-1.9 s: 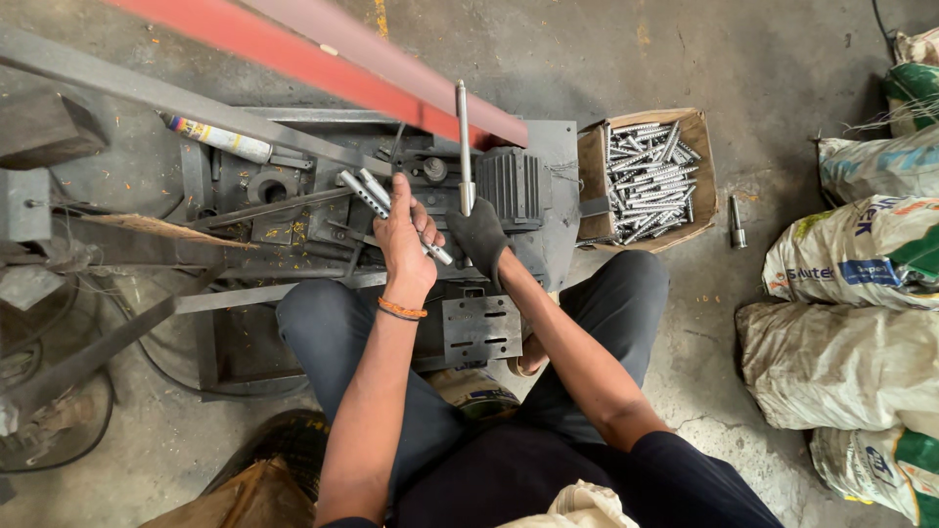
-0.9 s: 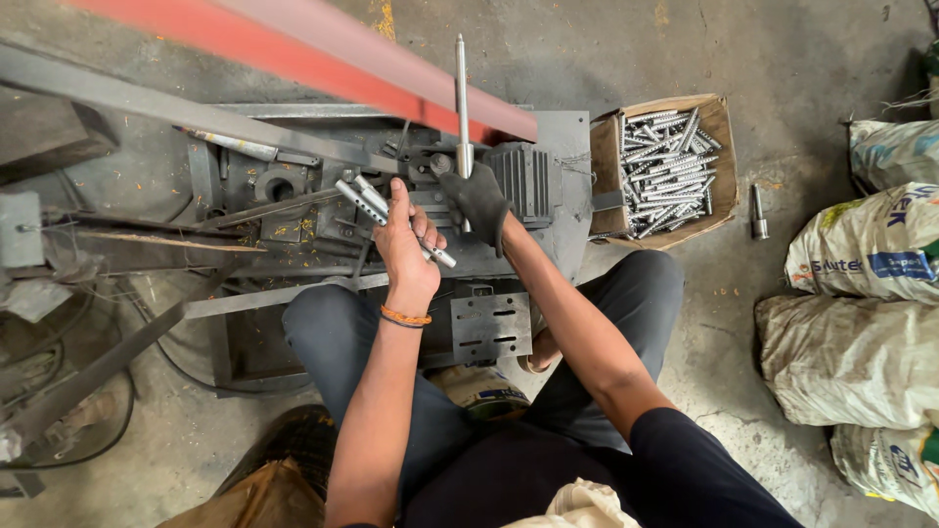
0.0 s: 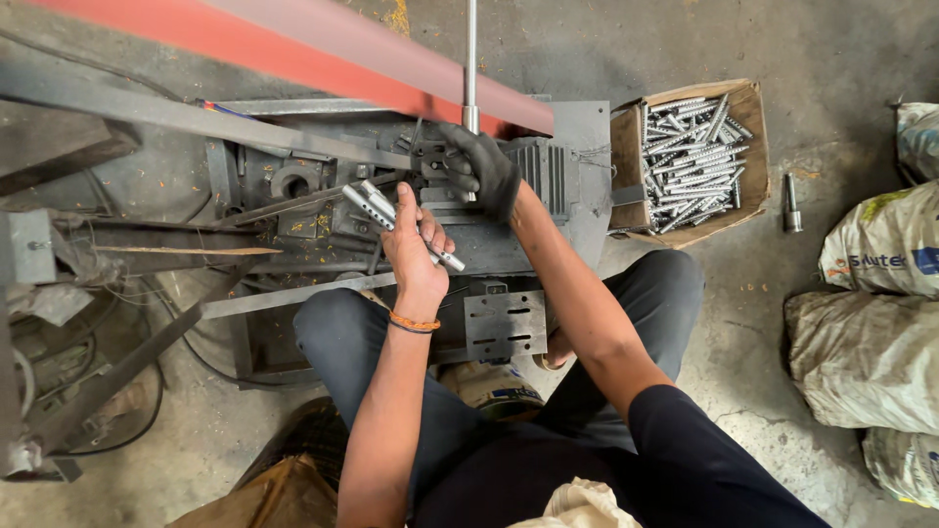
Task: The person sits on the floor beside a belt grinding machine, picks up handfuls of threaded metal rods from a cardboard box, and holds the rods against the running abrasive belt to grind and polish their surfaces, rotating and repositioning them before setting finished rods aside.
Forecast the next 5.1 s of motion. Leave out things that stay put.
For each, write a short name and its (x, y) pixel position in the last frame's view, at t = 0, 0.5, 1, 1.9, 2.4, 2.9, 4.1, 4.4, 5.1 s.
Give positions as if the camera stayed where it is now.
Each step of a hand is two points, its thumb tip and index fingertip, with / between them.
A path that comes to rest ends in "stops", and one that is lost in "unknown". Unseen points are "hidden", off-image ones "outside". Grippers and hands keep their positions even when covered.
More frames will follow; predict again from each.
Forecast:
steel mandrel holder tool: (471, 117) (460, 114) (477, 148) (473, 198) (516, 253) (551, 309) (495, 191) (493, 197) (486, 185)
bunch of perforated metal tubes: (395, 221) (392, 221) (393, 220) (376, 205) (443, 217) (389, 199) (416, 207) (411, 210) (409, 212)
perforated metal tube: (471, 50) (464, 49) (481, 82) (462, 131) (441, 184) (407, 180) (487, 126) (482, 130) (477, 120)
left hand: (399, 188)/(414, 221) (396, 187)/(411, 221) (400, 188)/(414, 221) (402, 174)/(406, 186) (437, 193)/(439, 165) (401, 175)/(423, 183) (439, 184)/(455, 188) (432, 183)/(448, 189) (431, 184)/(444, 191)
right hand: (448, 126)/(462, 155) (436, 131)/(451, 152) (446, 172)/(453, 185) (464, 242)/(459, 236) (504, 277)/(522, 278) (567, 323)/(554, 348) (475, 206)/(485, 218) (474, 214)/(485, 226) (467, 203)/(477, 218)

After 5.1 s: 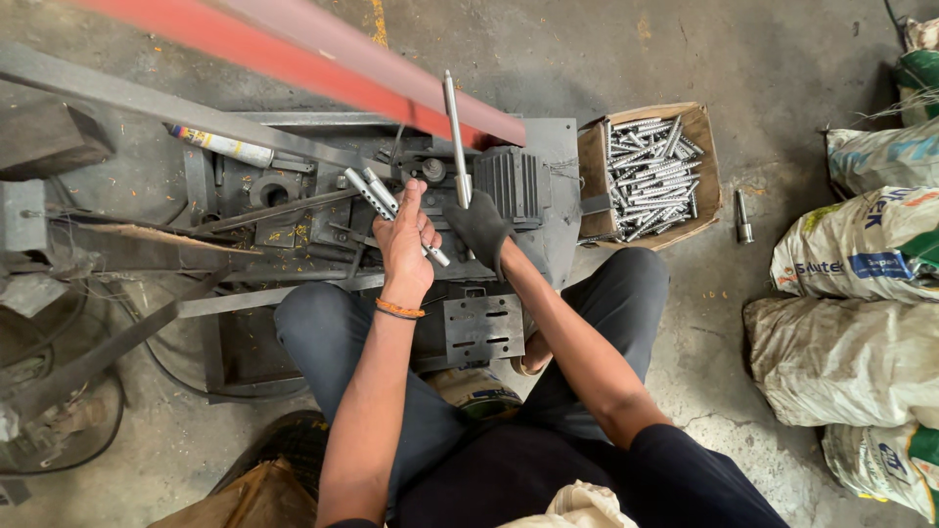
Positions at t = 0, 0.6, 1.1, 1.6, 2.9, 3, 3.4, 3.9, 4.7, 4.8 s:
steel mandrel holder tool: (464, 189) (463, 155) (463, 136) (461, 131) (451, 204) (452, 214) (480, 207) (629, 210) (516, 302) (510, 285)
bunch of perforated metal tubes: (390, 211) (386, 212) (387, 212) (383, 214) (375, 212) (377, 211) (356, 210) (364, 200) (383, 184) (435, 196)
perforated metal tube: (455, 128) (459, 92) (462, 72) (469, 70) (452, 141) (451, 152) (476, 141) (655, 177) (413, 187) (464, 201)
left hand: (412, 183)/(425, 192) (409, 183)/(421, 192) (409, 185)/(420, 194) (403, 187)/(416, 194) (396, 184)/(406, 197) (398, 183)/(405, 198) (367, 181)/(380, 195) (357, 180)/(373, 177) (404, 177)/(420, 174) (451, 194)/(466, 190)
right hand: (446, 206)/(455, 221) (442, 171)/(453, 192) (441, 148)/(448, 166) (439, 141)/(446, 157) (427, 240)/(431, 241) (431, 253)/(433, 245) (465, 223)/(475, 247) (604, 225)/(612, 221) (501, 314)/(505, 315) (490, 296)/(497, 301)

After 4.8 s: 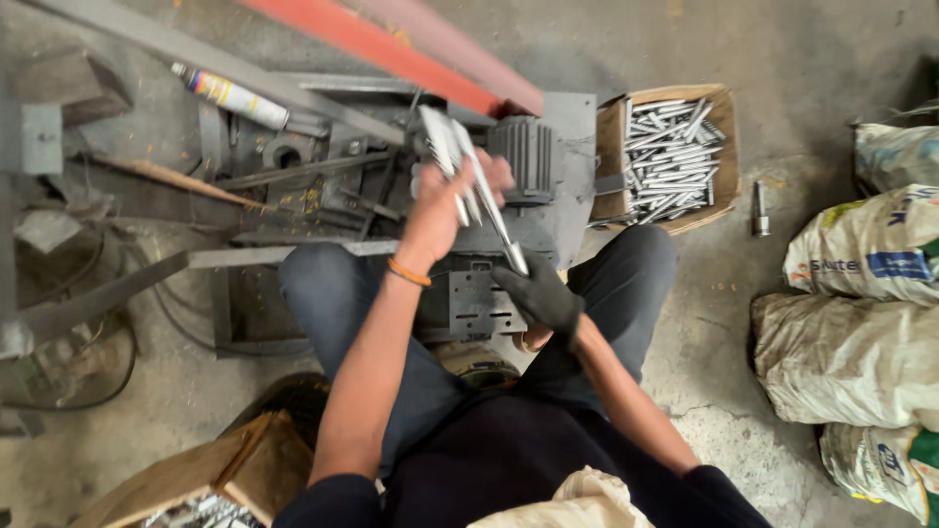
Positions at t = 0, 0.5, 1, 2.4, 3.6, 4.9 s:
steel mandrel holder tool: (515, 257) (483, 162) (486, 168) (464, 148) (456, 113) (461, 103)
bunch of perforated metal tubes: (445, 161) (397, 158) (456, 161) (432, 154) (409, 123) (413, 117)
perforated metal tube: (474, 169) (479, 98) (480, 105) (462, 82) (459, 44) (472, 38)
left hand: (461, 159)/(476, 157) (421, 152)/(424, 161) (470, 163)/(485, 174) (450, 153)/(461, 159) (442, 117)/(440, 140) (447, 111)/(438, 138)
right hand: (494, 267)/(501, 272) (460, 176)/(471, 186) (465, 179)/(466, 199) (443, 163)/(443, 179) (434, 137)/(441, 151) (435, 114)/(431, 133)

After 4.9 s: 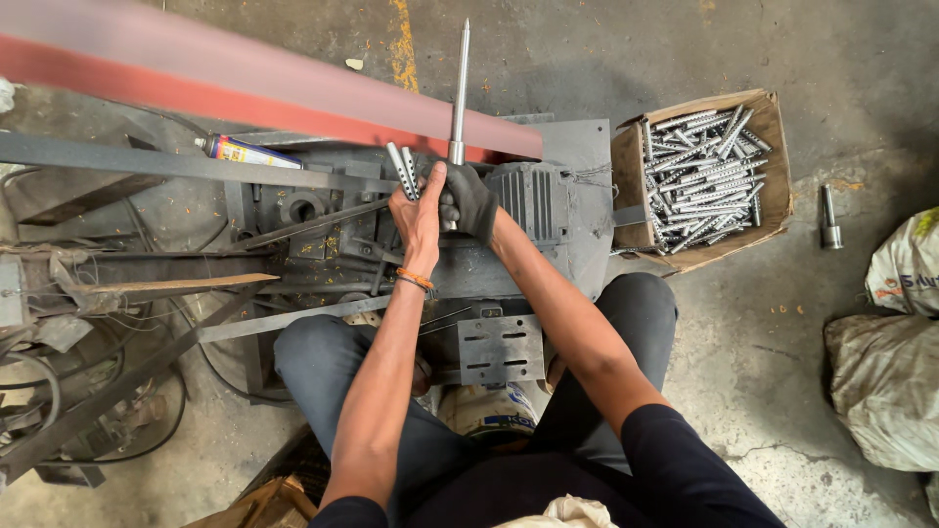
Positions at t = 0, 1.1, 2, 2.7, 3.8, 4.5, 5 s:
steel mandrel holder tool: (456, 153) (449, 155) (463, 224) (477, 254) (509, 341) (479, 233) (470, 218)
bunch of perforated metal tubes: (405, 175) (398, 179) (414, 255) (402, 239) (344, 225) (451, 243) (434, 229)
perforated metal tube: (461, 87) (450, 87) (462, 164) (417, 177) (366, 189) (460, 168) (462, 154)
left hand: (439, 166)/(433, 192) (431, 171)/(430, 198) (441, 242)/(443, 273) (381, 221)/(393, 196) (375, 212)/(399, 205) (469, 239)/(478, 253) (461, 231)/(469, 237)
right hand: (432, 164)/(428, 185) (426, 168)/(423, 190) (439, 251)/(444, 267) (456, 277)/(476, 280) (515, 354)/(514, 375) (458, 249)/(465, 262) (454, 241)/(455, 253)

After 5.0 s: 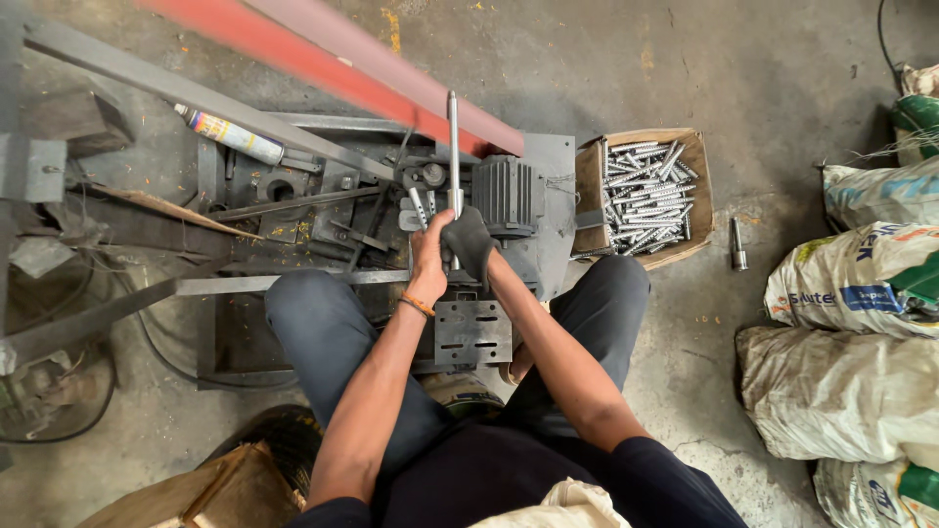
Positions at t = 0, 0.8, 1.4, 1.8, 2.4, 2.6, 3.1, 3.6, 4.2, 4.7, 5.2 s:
steel mandrel holder tool: (455, 202) (448, 170) (445, 137) (437, 133) (438, 139) (423, 159) (459, 223) (624, 206) (517, 305) (514, 298) (472, 201)
bunch of perforated metal tubes: (421, 210) (410, 180) (404, 145) (392, 142) (391, 152) (375, 175) (414, 235) (404, 252) (355, 160) (412, 152) (426, 199)
perforated metal tube: (453, 142) (449, 112) (450, 76) (443, 69) (442, 73) (424, 92) (456, 161) (664, 188) hidden hidden hidden
perforated metal tube: hidden hidden hidden hidden hidden hidden hidden hidden (388, 160) (433, 162) (460, 137)
left hand: (448, 212)/(452, 221) (438, 181)/(439, 192) (435, 144)/(428, 166) (425, 137)/(416, 156) (418, 145)/(416, 170) (407, 168)/(408, 191) (442, 232)/(441, 250) (406, 234)/(425, 236) (351, 131)/(388, 141) (437, 151)/(459, 168) (444, 200)/(456, 205)
right hand: (438, 223)/(438, 235) (427, 190)/(430, 203) (422, 158)/(427, 170) (411, 159)/(419, 168) (413, 159)/(420, 171) (405, 178)/(411, 190) (439, 246)/(447, 260) (610, 184)/(605, 194) (518, 320)/(507, 325) (502, 307)/(498, 314) (452, 210)/(451, 214)

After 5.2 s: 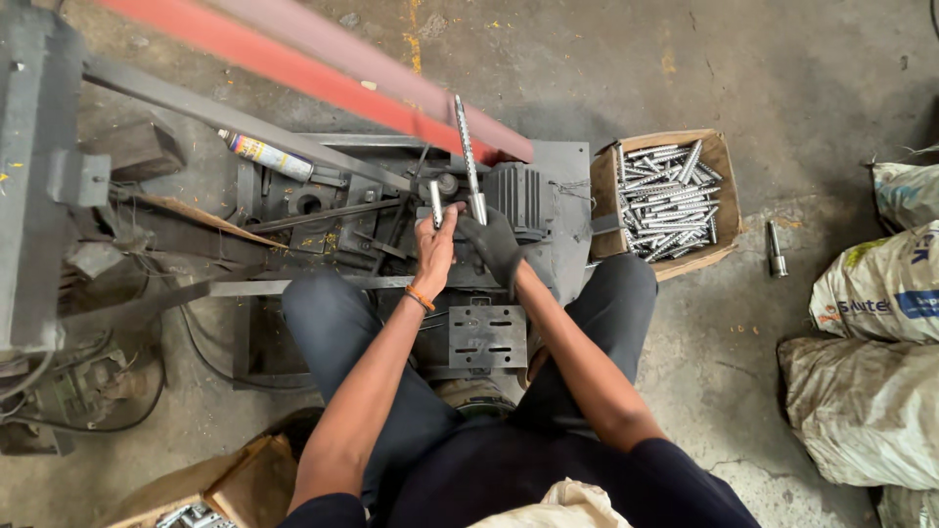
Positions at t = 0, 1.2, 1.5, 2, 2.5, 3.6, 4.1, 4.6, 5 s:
steel mandrel holder tool: (478, 207) (477, 204) (472, 208) (468, 212) (465, 208) (455, 184) (451, 173) (450, 163) (448, 153)
bunch of perforated metal tubes: (436, 207) (445, 210) (442, 212) (436, 216) (433, 212) (419, 188) (415, 178) (412, 168) (407, 158)
perforated metal tube: (465, 145) (473, 152) (471, 152) (467, 157) (464, 152) (455, 127) (454, 116) (453, 104) (451, 93)
left hand: (453, 206)/(466, 211) (464, 214)/(480, 218) (461, 216)/(478, 219) (455, 219)/(478, 223) (451, 217)/(473, 220) (439, 193)/(452, 197) (437, 181)/(448, 184) (436, 170)/(443, 179) (433, 159)/(436, 175)
right hand: (458, 215)/(459, 220) (460, 223)/(462, 231) (459, 226)/(459, 236) (452, 232)/(454, 241) (446, 227)/(448, 238) (434, 205)/(436, 217) (432, 193)/(432, 204) (429, 185)/(432, 193) (425, 193)/(424, 190)

